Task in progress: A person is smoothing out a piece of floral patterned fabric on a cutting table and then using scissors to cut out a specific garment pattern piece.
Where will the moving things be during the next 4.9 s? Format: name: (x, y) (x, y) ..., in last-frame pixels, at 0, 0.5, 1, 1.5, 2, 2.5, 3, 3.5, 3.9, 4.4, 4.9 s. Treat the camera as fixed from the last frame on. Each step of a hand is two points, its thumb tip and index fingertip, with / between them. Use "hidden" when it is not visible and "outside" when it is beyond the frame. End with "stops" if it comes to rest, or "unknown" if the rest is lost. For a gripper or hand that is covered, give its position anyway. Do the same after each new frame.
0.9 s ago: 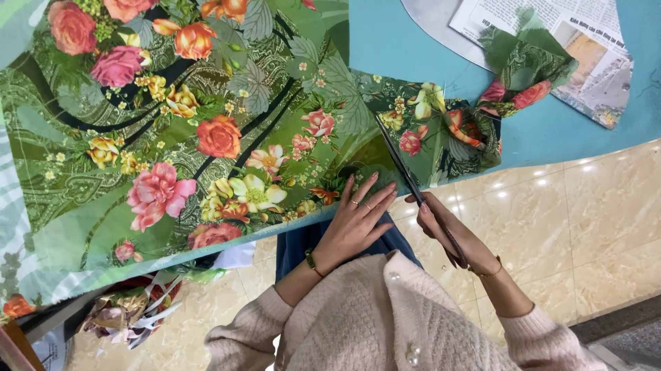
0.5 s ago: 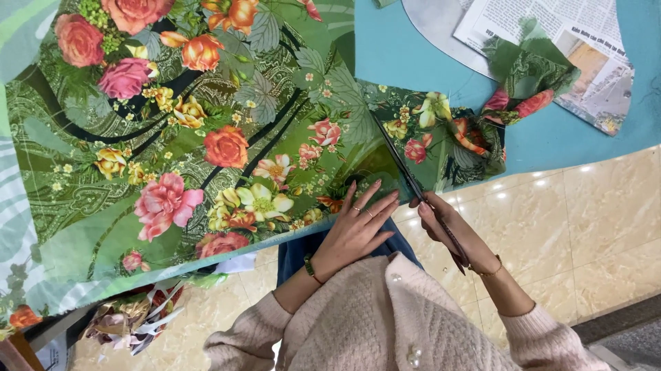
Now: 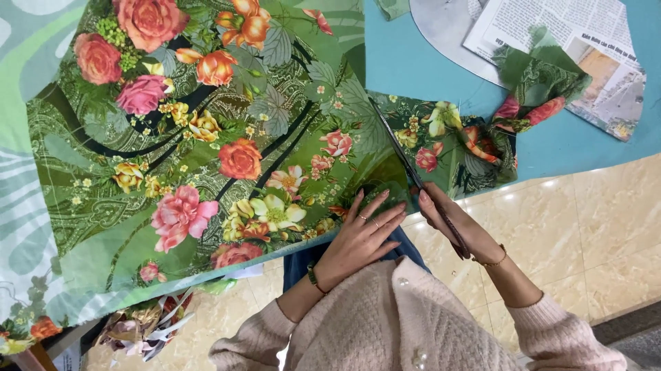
large black tailor's scissors: (417, 182) (408, 166) (398, 153) (389, 137) (377, 116) (365, 98) (362, 93) (435, 132) (443, 123) outside (516, 160)
crumpled floral fabric scrap: (478, 139) (478, 139) (478, 139) (478, 139) (478, 139) (478, 139) (478, 139) (478, 139) (483, 126) (495, 95) (495, 95)
left hand: (401, 240)/(408, 212) (392, 240)/(401, 215) (384, 237)/(393, 215) (378, 234)/(387, 213) (377, 233)/(385, 211) (371, 228)/(383, 212) (371, 227)/(383, 210) (388, 229)/(395, 204) (421, 217)/(424, 199) (451, 213)/(450, 202) (427, 206)/(418, 206)
right hand: (417, 191)/(412, 206) (404, 176)/(401, 191) (394, 157)/(396, 176) (385, 140)/(385, 159) (371, 120)/(380, 116) (357, 104)/(369, 128) (354, 98)/(366, 122) (429, 160)/(445, 149) (460, 156)/(466, 136) (511, 6)/outside (546, 157)/(542, 171)

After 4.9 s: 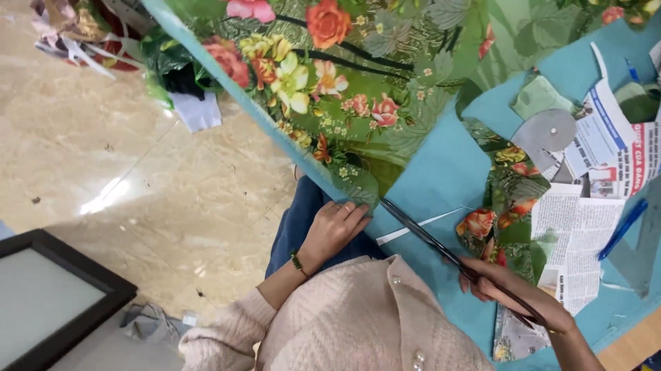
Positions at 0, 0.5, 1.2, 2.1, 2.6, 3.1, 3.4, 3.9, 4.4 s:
large black tailor's scissors: (456, 262) (464, 256) (468, 254) (468, 252) (450, 244) (441, 238) (443, 239) (444, 235) (447, 234)
left hand: (371, 217)/(367, 209) (385, 219)/(384, 190) (377, 228)/(376, 217) (369, 207)/(371, 209) (371, 212)/(370, 210) (372, 216)/(371, 212) (373, 215)/(371, 212) (377, 221)/(370, 213) (371, 212)/(369, 212)
right hand: (477, 279)/(457, 290) (485, 275)/(459, 277) (522, 248)/(475, 252) (499, 266)/(478, 250) (469, 261)/(435, 234) (459, 254)/(428, 227) (462, 256)/(429, 230) (469, 248)/(429, 232) (463, 250)/(438, 225)

